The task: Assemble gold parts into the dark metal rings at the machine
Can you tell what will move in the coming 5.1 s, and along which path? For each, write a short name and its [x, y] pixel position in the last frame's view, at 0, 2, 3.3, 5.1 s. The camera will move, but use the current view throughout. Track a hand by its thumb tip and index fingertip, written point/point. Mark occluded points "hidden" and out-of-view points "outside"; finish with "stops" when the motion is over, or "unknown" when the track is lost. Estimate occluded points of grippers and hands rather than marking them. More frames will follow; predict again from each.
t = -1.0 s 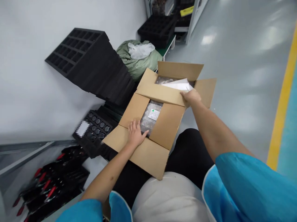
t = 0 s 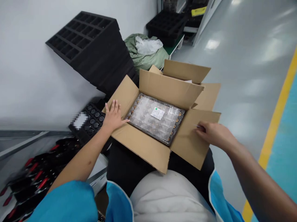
brown cardboard box: [155, 121] [158, 124] [158, 124] [159, 129]
left hand: [129, 119]/[120, 104] [146, 115]/[139, 115] unknown
right hand: [194, 130]/[199, 132] [168, 122]/[170, 123] unknown

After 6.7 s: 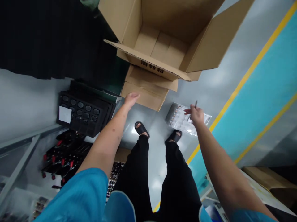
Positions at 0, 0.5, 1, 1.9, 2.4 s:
brown cardboard box: [145, 91] [145, 89] [144, 95] [142, 106] [141, 110]
metal tweezers: [196, 105] hidden hidden hidden [154, 97]
left hand: [140, 94]/[138, 92] [144, 94]/[141, 86] [145, 99]/[140, 93] [135, 129]/[131, 120] [136, 112]/[136, 110]

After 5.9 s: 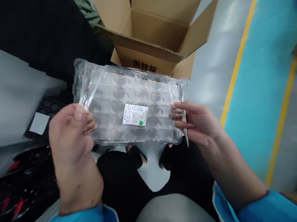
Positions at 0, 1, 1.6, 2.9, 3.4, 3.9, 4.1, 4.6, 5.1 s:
plastic-wrapped stack of clear parts trays: [130, 105] [214, 135] [202, 130] [209, 120] [209, 120] [209, 120] [209, 120] hidden hidden
metal tweezers: [185, 126] hidden hidden hidden outside outside outside outside hidden
right hand: [171, 106]/[183, 106] [232, 141]/[240, 142] [221, 135]/[221, 137] outside outside outside outside unknown

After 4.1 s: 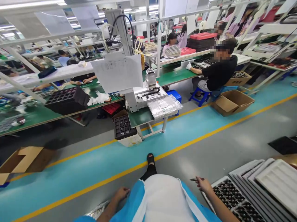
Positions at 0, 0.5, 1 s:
metal tweezers: [195, 179] [204, 160] [223, 134]
left hand: [131, 192]/[128, 194] [153, 120]/[154, 119] [166, 109]/[162, 106]
right hand: [197, 175]/[195, 179] [210, 158]/[209, 161] [223, 133]/[223, 135]

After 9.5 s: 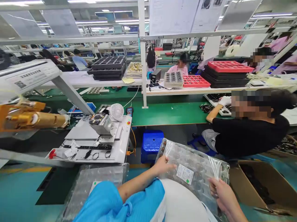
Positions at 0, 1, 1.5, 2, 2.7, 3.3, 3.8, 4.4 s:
plastic-wrapped stack of clear parts trays: [193, 171] [159, 116] [155, 111] stops
left hand: [176, 167]/[168, 161] [152, 117]/[148, 119] [149, 111]/[147, 113] [141, 107]/[141, 109] [136, 113]/[136, 112] [140, 118]/[139, 118] [137, 116]/[136, 115] [136, 118]/[135, 117]
right hand: [203, 171]/[211, 177] [165, 111]/[168, 110] [158, 106]/[159, 105] [148, 112]/[148, 109] stops

